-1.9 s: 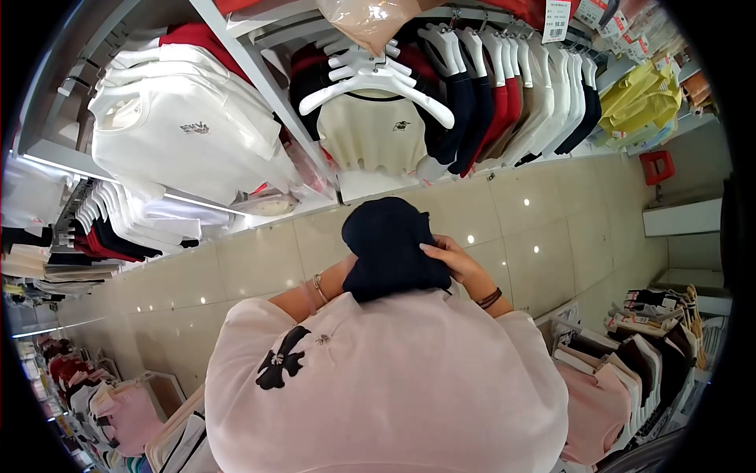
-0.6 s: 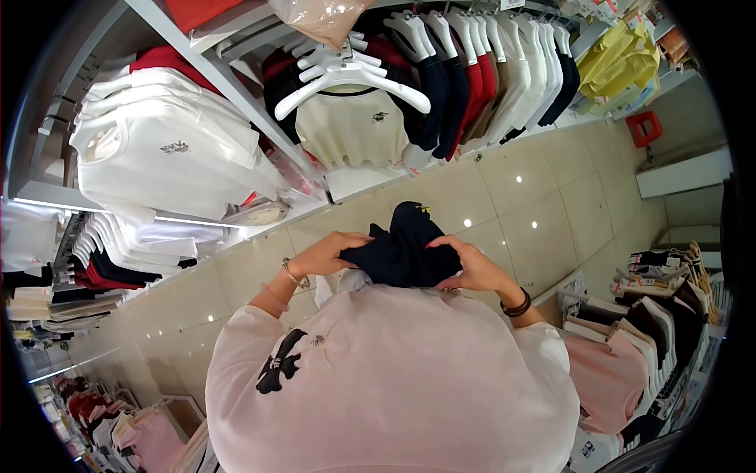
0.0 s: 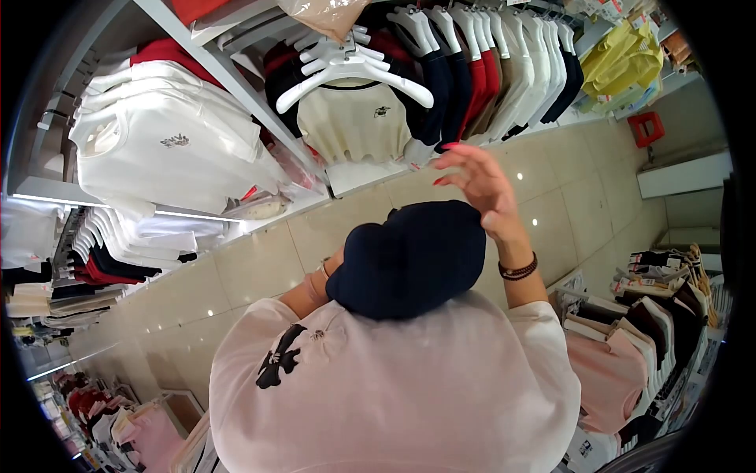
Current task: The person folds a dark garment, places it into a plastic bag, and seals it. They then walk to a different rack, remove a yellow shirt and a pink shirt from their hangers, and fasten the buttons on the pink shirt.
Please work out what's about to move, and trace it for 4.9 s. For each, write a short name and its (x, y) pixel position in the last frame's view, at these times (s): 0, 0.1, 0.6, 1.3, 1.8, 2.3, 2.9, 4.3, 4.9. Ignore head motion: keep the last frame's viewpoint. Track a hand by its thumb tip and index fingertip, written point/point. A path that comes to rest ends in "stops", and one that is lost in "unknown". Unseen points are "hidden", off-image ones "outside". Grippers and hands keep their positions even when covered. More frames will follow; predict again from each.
dark navy garment: (408, 258) (397, 246) (389, 225) (394, 255) (397, 201) (368, 204) (388, 195) (468, 189) (512, 216)
printed beige and clear plastic bag: (327, 14) (327, 14) (327, 14) (327, 14) (327, 14) (327, 14) (327, 14) (377, 56) (366, 142)
left hand: (385, 262)/(402, 249) (394, 260)/(405, 243) (332, 203)/(371, 201) (356, 242)/(370, 242) (326, 219)/(346, 232) (293, 211)/(333, 175) (366, 194)/(350, 163) (380, 167)/(376, 158) (225, 172)/(262, 139)
right hand: (482, 214)/(456, 154) (463, 209)/(426, 190) (430, 214)/(424, 212) (437, 230)/(424, 242) (447, 187)/(426, 187) (414, 230)/(388, 233) (448, 207)/(434, 191) (477, 191)/(458, 175) (503, 220)/(485, 189)

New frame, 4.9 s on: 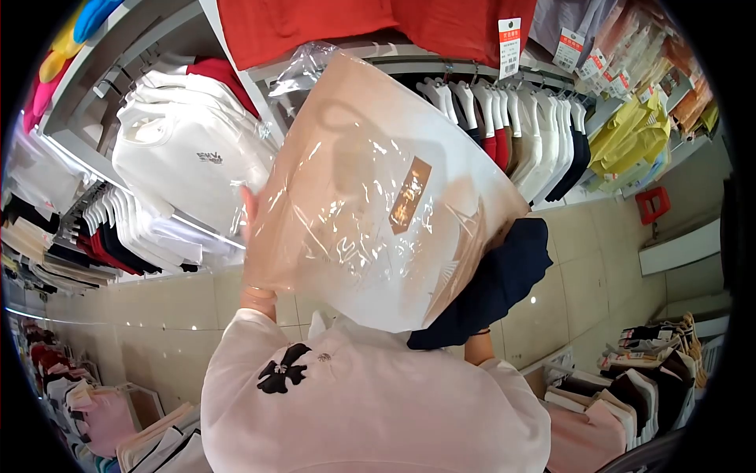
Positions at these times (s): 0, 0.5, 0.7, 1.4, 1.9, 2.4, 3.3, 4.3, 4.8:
dark navy garment: (496, 284) (492, 288) (496, 288) (389, 269) (400, 244) (374, 272) (383, 268) (391, 263) (379, 259)
printed beige and clear plastic bag: (372, 201) (383, 197) (367, 194) (321, 257) (383, 222) (398, 276) (356, 262) (383, 265) (364, 266)
left hand: (256, 199)/(291, 180) (278, 156)/(284, 161) (288, 153)/(282, 156) (358, 196)/(358, 190) (394, 269)/(402, 254) (386, 246)/(393, 239) (304, 242)/(304, 233) (348, 221)/(347, 216) (256, 203)/(263, 200)
right hand: (487, 286)/(476, 258) (508, 299)/(506, 258) (508, 308)/(508, 267) (408, 258)/(401, 244) (427, 238)/(415, 234) (396, 277)/(396, 255) (422, 250)/(430, 252) (509, 276)/(527, 267) (453, 297)/(469, 295)

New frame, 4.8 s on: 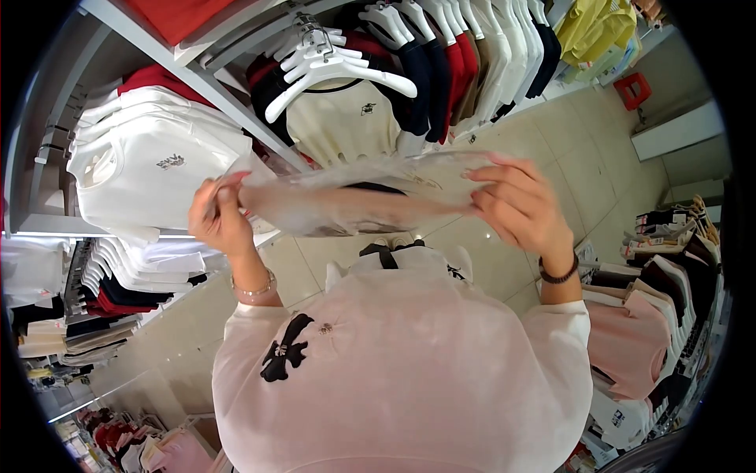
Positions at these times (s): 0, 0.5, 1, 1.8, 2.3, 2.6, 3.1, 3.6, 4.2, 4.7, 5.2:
printed beige and clear plastic bag: (360, 201) (388, 189) (362, 197) (407, 119) (428, 148) (404, 150) (379, 207) (395, 230) (388, 184) (387, 172) (315, 202)
left hand: (219, 180)/(227, 173) (262, 174)/(281, 171) (290, 170)/(294, 168) (311, 156)/(319, 156) (239, 173)/(246, 165) (261, 170)/(268, 169) (267, 215)/(264, 198) (258, 221)/(249, 199) (304, 189)/(299, 172) (331, 181)/(338, 177) (283, 232)/(293, 231)
right hand: (473, 209)/(490, 201) (511, 185)/(569, 142) (414, 201)/(411, 175) (489, 108)/(490, 107) (541, 144)/(542, 152) (528, 134)/(529, 148) (455, 186)/(453, 175) (489, 174)/(495, 165) (458, 162)/(454, 155) (434, 136)/(433, 125) (399, 128)/(392, 121)

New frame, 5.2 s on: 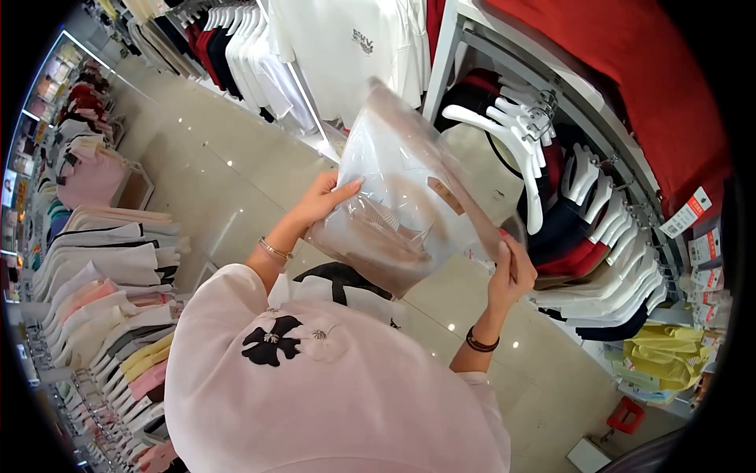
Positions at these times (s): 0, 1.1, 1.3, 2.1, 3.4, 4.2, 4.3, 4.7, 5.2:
printed beige and clear plastic bag: (402, 201) (144, 213) (119, 215) (108, 133) (127, 111) (125, 102) (126, 106) (148, 141) (201, 135)
left hand: (359, 183)/(364, 191) (119, 210)/(118, 211) (101, 223)/(100, 227) (99, 146)/(94, 143) (122, 100)/(122, 99) (116, 91)/(117, 91) (118, 94)/(119, 94) (139, 125)/(138, 123) (191, 119)/(193, 117)
right hand: (504, 244)/(507, 235) (207, 197)/(187, 190) (166, 185)/(150, 186) (116, 135)/(113, 132) (137, 109)/(141, 105) (147, 93)/(149, 91) (145, 107)/(149, 103) (165, 157)/(167, 155) (209, 162)/(211, 162)

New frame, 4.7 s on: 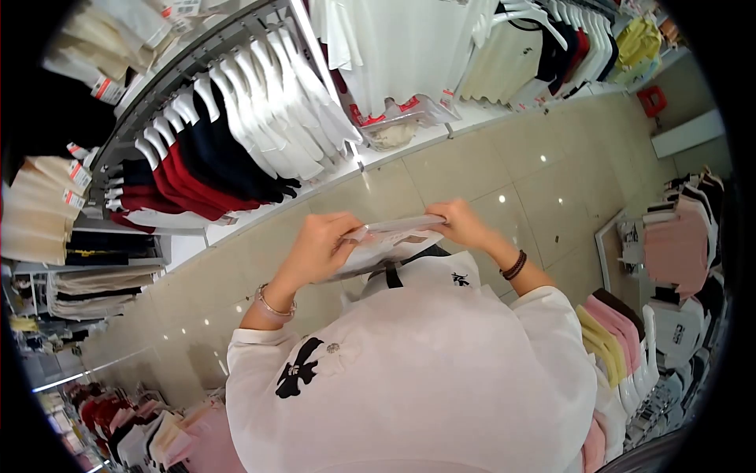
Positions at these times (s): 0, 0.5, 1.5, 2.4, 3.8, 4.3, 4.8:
dark navy garment: hidden hidden (445, 138) (469, 154) (572, 157) (604, 117) (628, 109)
printed beige and clear plastic bag: (387, 242) (442, 152) (441, 138) (463, 151) (567, 152) (601, 112) (625, 104)
packaged cream garment: (393, 132) (393, 132) (395, 129) (432, 155) (537, 140) (568, 109) (593, 90)
left hand: (359, 237)/(356, 234) (405, 155)/(407, 148) (391, 126)/(387, 115) (442, 147)/(440, 152) (564, 148)/(551, 151) (594, 113)/(591, 118) (618, 100)/(616, 104)
right hand: (426, 228)/(430, 219) (481, 162)/(485, 158) (439, 144)/(442, 152) (445, 145)/(453, 146) (556, 148)/(557, 154) (595, 113)/(600, 115) (633, 114)/(632, 114)

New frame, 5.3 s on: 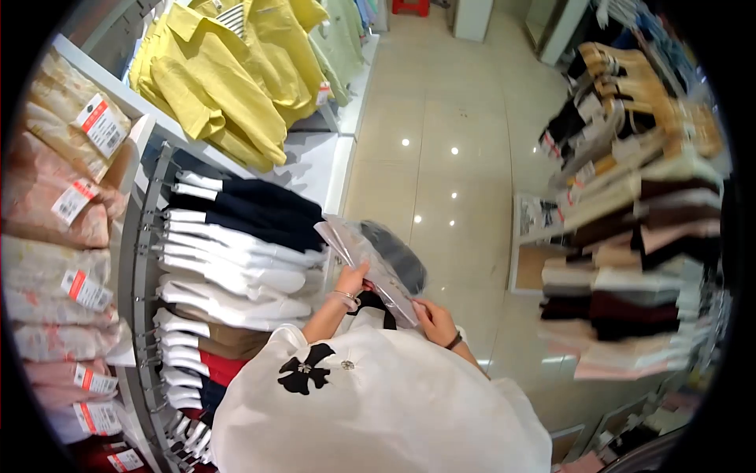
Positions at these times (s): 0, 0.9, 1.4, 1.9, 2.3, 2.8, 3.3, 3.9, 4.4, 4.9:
dark navy garment: (393, 255) (323, 130) hidden hidden hidden hidden hidden hidden hidden hidden
printed beige and clear plastic bag: (378, 263) (320, 139) (301, 179) hidden hidden hidden hidden hidden hidden hidden
packaged cream garment: (346, 250) (307, 149) hidden hidden hidden hidden hidden hidden hidden hidden
left hand: (366, 262)/(369, 271) (309, 143)/(309, 154) (295, 186)/(292, 194) (323, 178)/(323, 180) (336, 155)/(337, 159) (355, 96)/(356, 99) (362, 92)/(360, 96) (385, 35)/(386, 36) (397, 23)/(394, 27) (390, 29)/(388, 34)
right hand: (417, 308)/(417, 305) (468, 137)/(472, 141) (451, 134)/(454, 140) (446, 158)/(447, 163) (425, 107)/(424, 107) outside outside outside outside outside

